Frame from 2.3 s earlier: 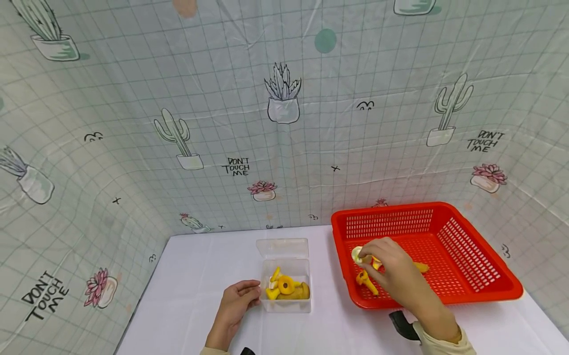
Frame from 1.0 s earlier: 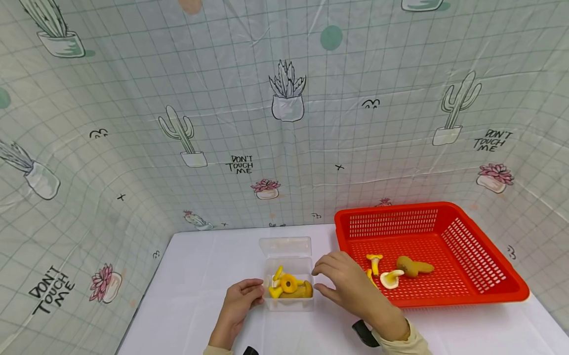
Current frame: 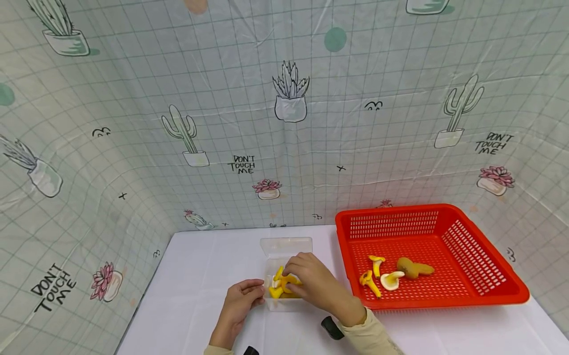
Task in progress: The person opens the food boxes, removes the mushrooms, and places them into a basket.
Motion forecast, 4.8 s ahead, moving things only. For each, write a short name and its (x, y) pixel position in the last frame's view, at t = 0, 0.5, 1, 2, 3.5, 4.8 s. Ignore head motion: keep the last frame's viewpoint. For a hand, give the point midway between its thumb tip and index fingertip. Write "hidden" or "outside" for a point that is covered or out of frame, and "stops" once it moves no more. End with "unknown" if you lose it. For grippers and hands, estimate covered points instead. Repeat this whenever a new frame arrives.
yellow chanterelle mushroom: (288, 283) (288, 283) hidden hidden (276, 277) (281, 269)
right hand: (287, 279) (284, 282) (281, 287) (280, 287) (282, 270) (290, 261)

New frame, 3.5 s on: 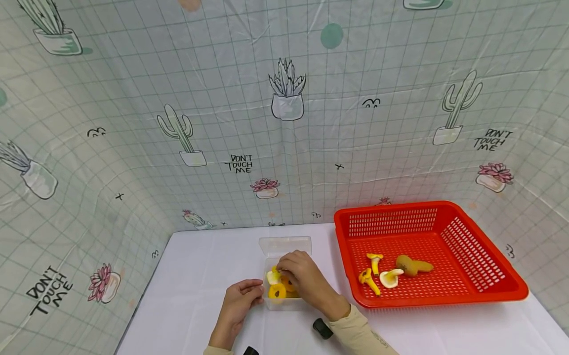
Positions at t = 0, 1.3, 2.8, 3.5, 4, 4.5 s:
yellow chanterelle mushroom: (275, 276) (280, 269) (379, 262) (423, 264) (439, 277) (439, 277)
right hand: (280, 270) (289, 261) (387, 257) (425, 251) (370, 257) (322, 270)

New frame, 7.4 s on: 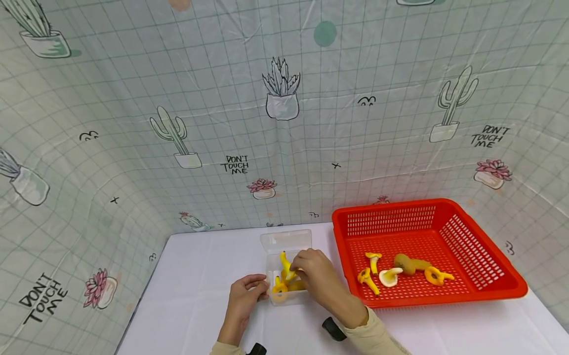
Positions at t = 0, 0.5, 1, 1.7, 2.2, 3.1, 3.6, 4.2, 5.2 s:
yellow chanterelle mushroom: (287, 267) (313, 260) (352, 254) (385, 275) (385, 285) stops
right hand: (295, 270) (320, 266) (359, 262) (390, 258) (332, 275) (286, 279) (281, 284) (280, 283) (283, 275)

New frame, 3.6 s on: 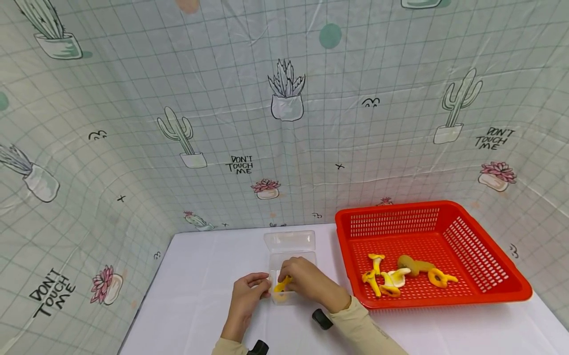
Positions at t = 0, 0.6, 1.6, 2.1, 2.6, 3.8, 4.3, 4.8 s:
yellow chanterelle mushroom: (281, 286) (280, 286) (283, 283) (302, 263) (336, 260) (400, 286) stops
right hand: (284, 284) (283, 283) (287, 275) (309, 265) (343, 266) (382, 264) (332, 284) (308, 277)

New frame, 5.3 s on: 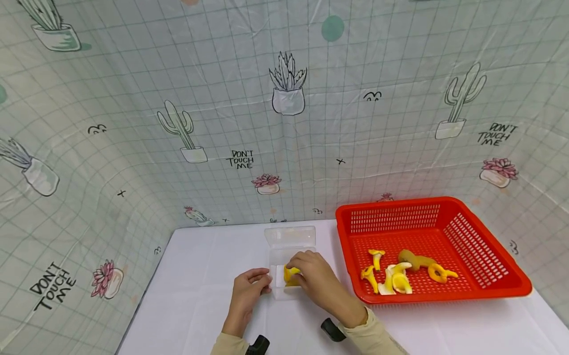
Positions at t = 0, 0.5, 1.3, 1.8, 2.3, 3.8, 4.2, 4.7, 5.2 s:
yellow chanterelle mushroom: (290, 273) (290, 273) (289, 273) (287, 276) (282, 272) (382, 248) (405, 252) (406, 263) (407, 274)
right hand: (292, 270) (291, 269) (289, 267) (289, 268) (287, 270) (385, 251) (407, 250) (381, 254) (325, 271)

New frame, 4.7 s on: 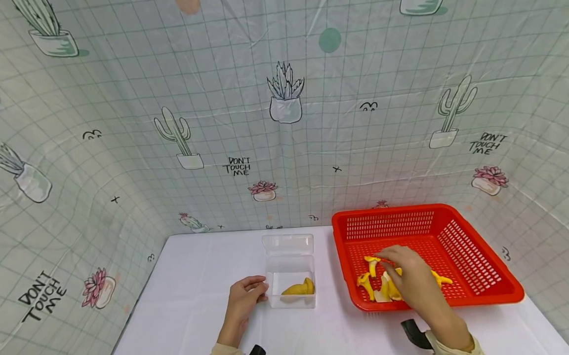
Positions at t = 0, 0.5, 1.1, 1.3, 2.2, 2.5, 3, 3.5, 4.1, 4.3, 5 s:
tan thick-stemmed mushroom: (300, 288) (300, 288) (300, 288) (300, 288) (292, 292) (291, 293) (288, 292) (285, 279) (299, 281) (307, 280) (353, 265)
right hand: (377, 261) (322, 278) (300, 280) (295, 283) (291, 289) (291, 288) (290, 287) (285, 273) (297, 274) (304, 273) (349, 261)

